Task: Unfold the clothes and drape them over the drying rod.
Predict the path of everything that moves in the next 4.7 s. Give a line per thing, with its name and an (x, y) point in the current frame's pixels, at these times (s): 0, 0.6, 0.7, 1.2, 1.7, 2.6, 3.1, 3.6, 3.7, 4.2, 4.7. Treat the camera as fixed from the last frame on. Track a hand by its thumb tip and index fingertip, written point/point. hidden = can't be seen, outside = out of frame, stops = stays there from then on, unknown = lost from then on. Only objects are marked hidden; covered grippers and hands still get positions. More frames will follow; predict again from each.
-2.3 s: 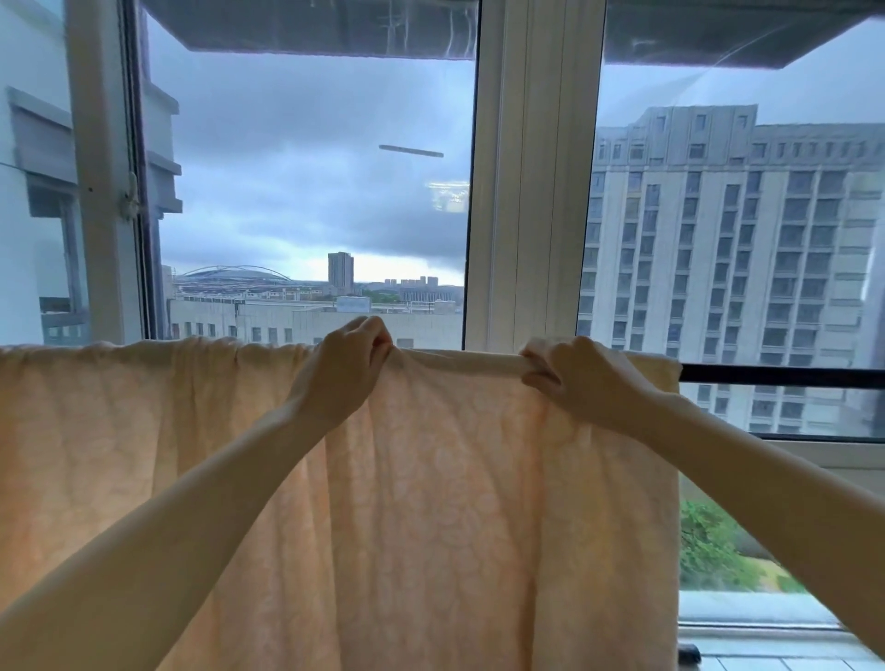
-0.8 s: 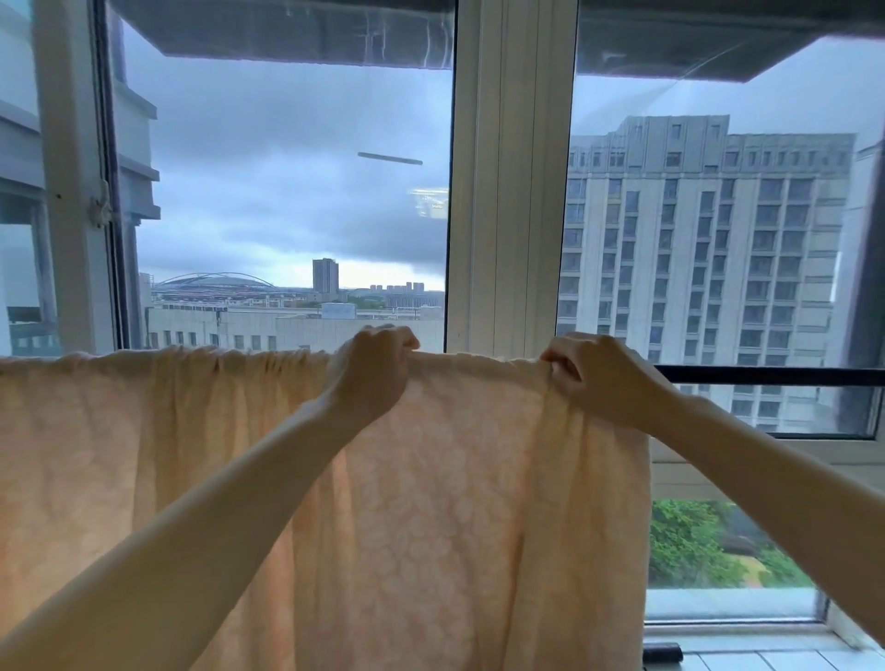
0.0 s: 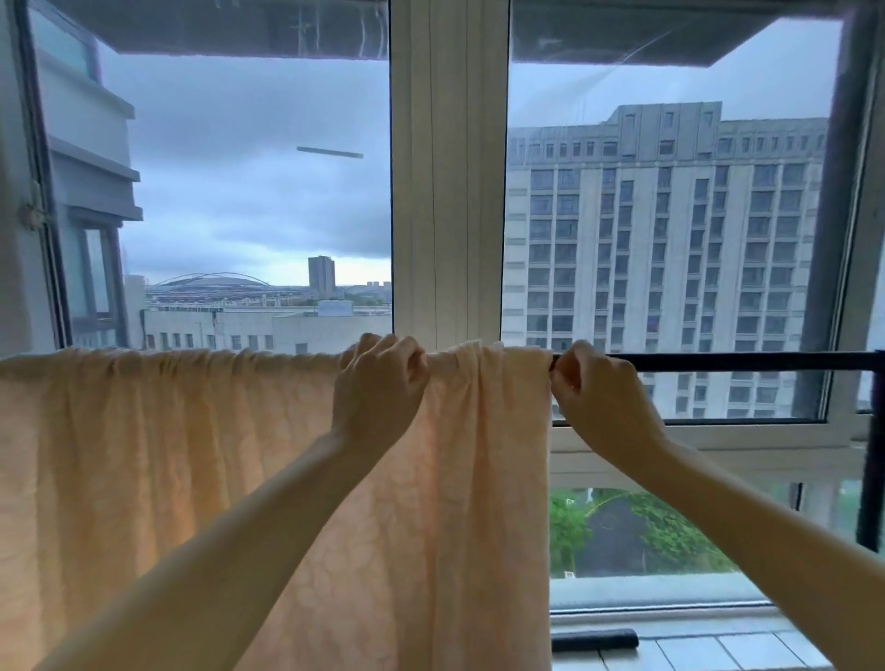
peach patterned sheet with navy trim: (277, 512) (284, 543) (287, 539) (261, 522) (279, 507) (314, 508) (366, 502) (390, 501) (387, 504) (382, 507) (409, 506)
left hand: (422, 351)/(417, 357) (509, 378)/(491, 353) (490, 368)/(481, 346) (430, 365)/(446, 357) (431, 330)/(436, 335) (433, 354)/(436, 350) (418, 340)/(416, 353) (452, 347)/(454, 352) (454, 350)/(457, 350) (423, 356)/(414, 352) (428, 347)/(426, 354)
right hand: (554, 369)/(561, 379) (544, 370)/(498, 366) (541, 364)/(502, 362) (463, 367)/(461, 346) (556, 272)/(529, 266) (513, 350)/(513, 356) (616, 335)/(618, 361) (538, 351)/(531, 333) (512, 354)/(508, 332) (574, 339)/(572, 352) (618, 339)/(602, 344)

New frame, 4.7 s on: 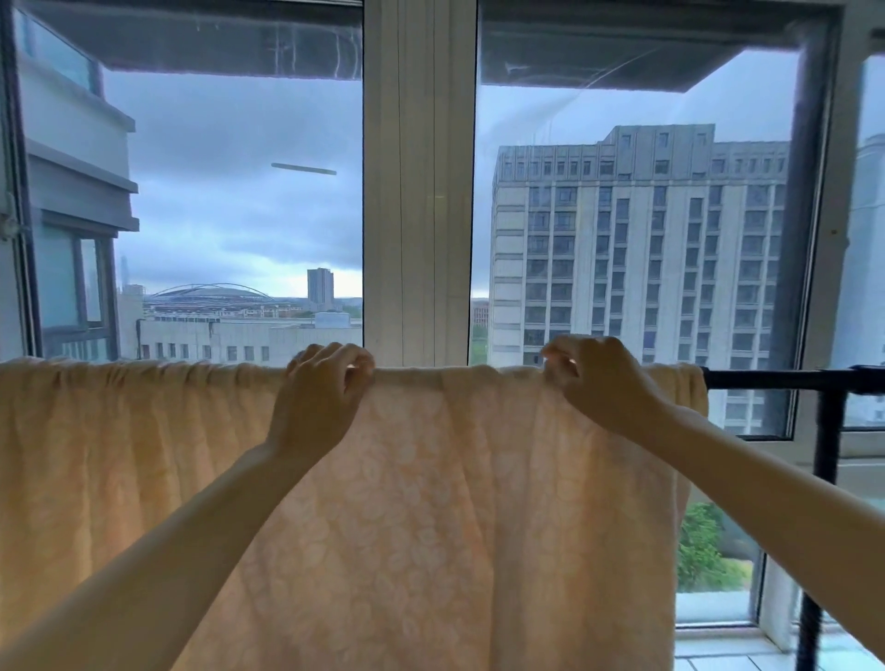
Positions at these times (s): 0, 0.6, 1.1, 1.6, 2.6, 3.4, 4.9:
peach patterned sheet with navy trim: (339, 519) (346, 515) (357, 511) (406, 514) (528, 543) (530, 530) (537, 538)
left hand: (368, 361)/(368, 367) (433, 364)/(434, 365) (385, 356)/(385, 367) (554, 367)/(547, 352) (560, 357)/(554, 352) (587, 374)/(588, 383) (643, 378)/(612, 361)
right hand: (554, 355)/(542, 359) (507, 355)/(508, 364) (603, 348)/(599, 364) (646, 360)/(629, 356) (741, 366)/(736, 370) (780, 362)/(770, 367) (774, 367)/(754, 359)

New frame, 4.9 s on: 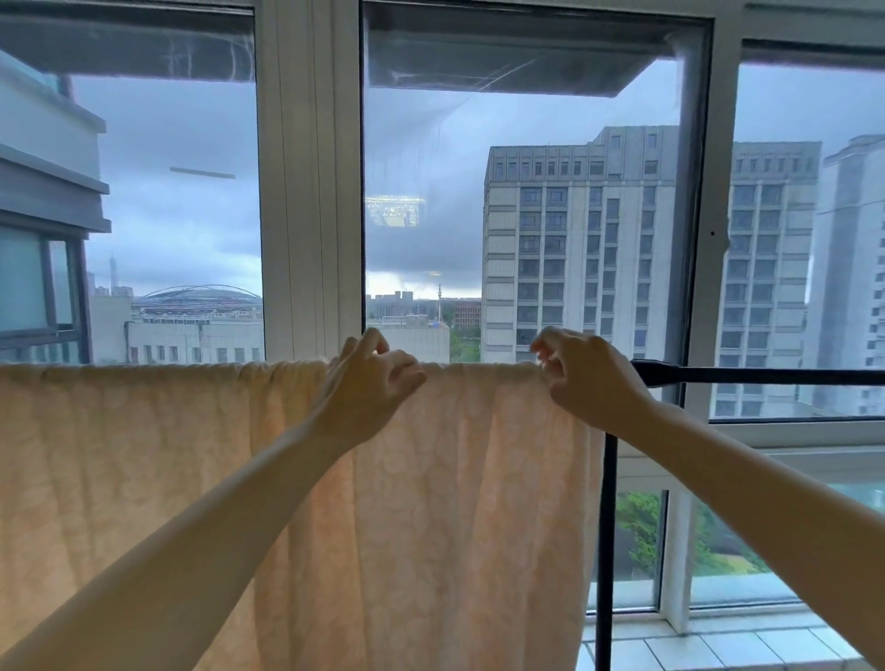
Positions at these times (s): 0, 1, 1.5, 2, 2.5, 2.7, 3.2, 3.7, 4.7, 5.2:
peach patterned sheet with navy trim: (297, 519) (310, 530) (389, 545) (442, 559) (429, 549) (420, 536) (402, 515) (453, 508) (666, 523) (728, 514)
left hand: (424, 372)/(412, 356) (402, 367)/(394, 374) (477, 379)/(473, 369) (647, 407)/(605, 370) (595, 367)/(586, 376) (583, 351)/(577, 359) (583, 345)/(559, 332) (623, 300)/(622, 300) (788, 388)/(782, 386) outside
right hand: (544, 360)/(533, 353) (542, 364)/(544, 366) (596, 360)/(578, 357) (607, 372)/(587, 356) (580, 385)/(561, 357) (567, 368)/(567, 364) (563, 346)/(567, 351) (607, 303)/(605, 326) (787, 362)/(795, 367) (862, 360)/(862, 356)

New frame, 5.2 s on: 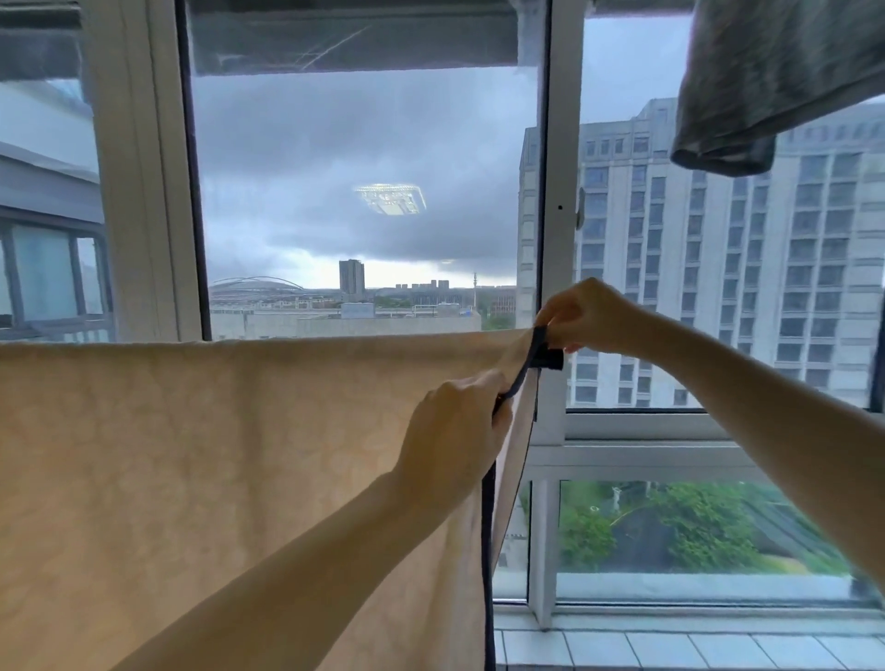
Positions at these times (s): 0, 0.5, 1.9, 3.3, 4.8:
peach patterned sheet with navy trim: (249, 498) (296, 486) (265, 584) (300, 556) (283, 567)
left hand: (513, 391)/(512, 392) (480, 348)/(495, 375) (464, 578)/(452, 583) outside outside
right hand: (534, 341)/(535, 337) (535, 367)/(517, 371) (554, 438)/(547, 444) (517, 607)/(519, 585) (519, 662)/(529, 645)

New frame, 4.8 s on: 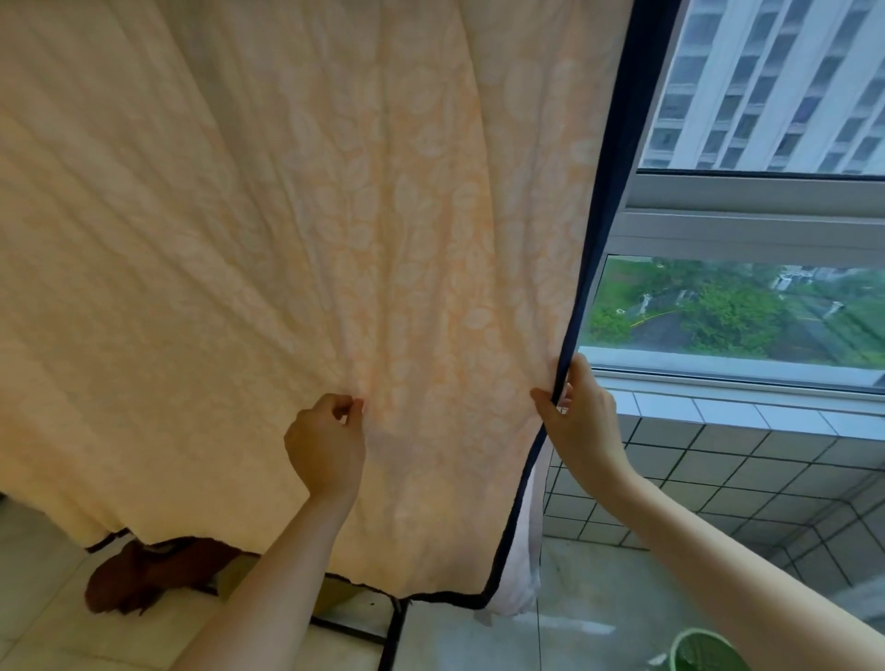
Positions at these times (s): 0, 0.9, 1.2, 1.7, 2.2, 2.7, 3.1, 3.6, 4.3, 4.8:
peach patterned sheet with navy trim: (297, 291) (258, 293) (238, 309) (248, 295) (192, 212) (146, 170) (173, 161) (184, 173) (166, 170) (110, 169)
left hand: (356, 397)/(352, 403) (356, 383)/(347, 383) (340, 287)/(286, 271) (310, 171)/(283, 140) outside outside outside outside outside outside
right hand: (536, 389)/(549, 376) (536, 348)/(537, 341) (530, 298)/(528, 285) (550, 315)/(556, 308) (527, 23)/outside outside outside outside outside outside

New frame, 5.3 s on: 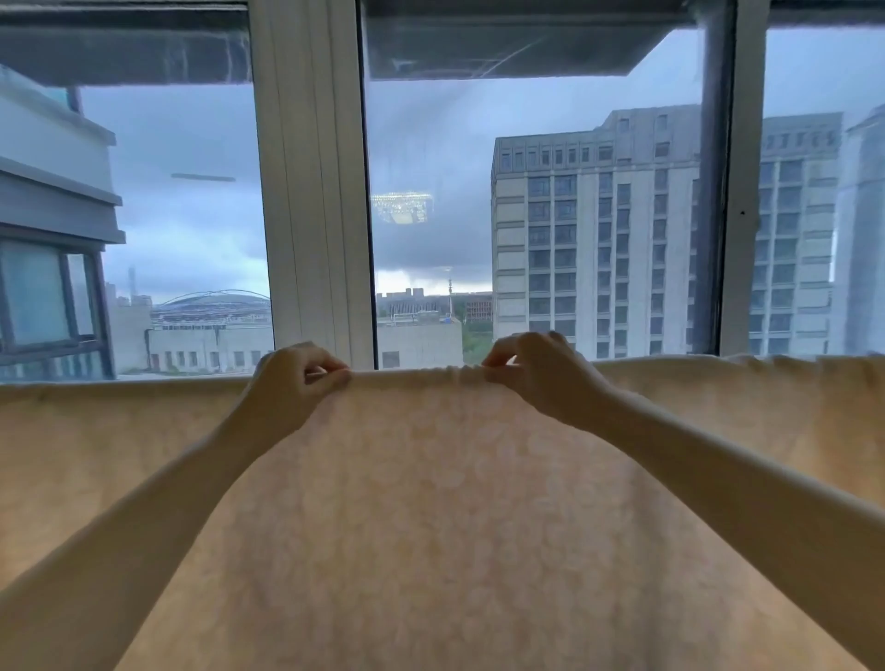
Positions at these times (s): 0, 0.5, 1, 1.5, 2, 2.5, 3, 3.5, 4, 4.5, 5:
peach patterned sheet with navy trim: (442, 519) (445, 539) (398, 548) (371, 534) (272, 542) (119, 544) (91, 541) (95, 539) (76, 531) (38, 534) outside
left hand: (347, 373)/(348, 371) (411, 348)/(417, 351) (325, 381)/(325, 369) (269, 357)/(273, 355) (160, 393)/(176, 378) (78, 388)/(88, 381) (126, 358)/(138, 355) (45, 380)/(62, 380) (76, 355)/(94, 356) outside outside
right hand: (485, 370)/(484, 367) (512, 343)/(504, 349) (421, 372)/(422, 361) (394, 345)/(393, 355) (284, 372)/(286, 373) (135, 386)/(157, 375) (184, 362)/(189, 372) (128, 381)/(141, 379) (120, 363)/(130, 364) (4, 385)/(42, 372) outside

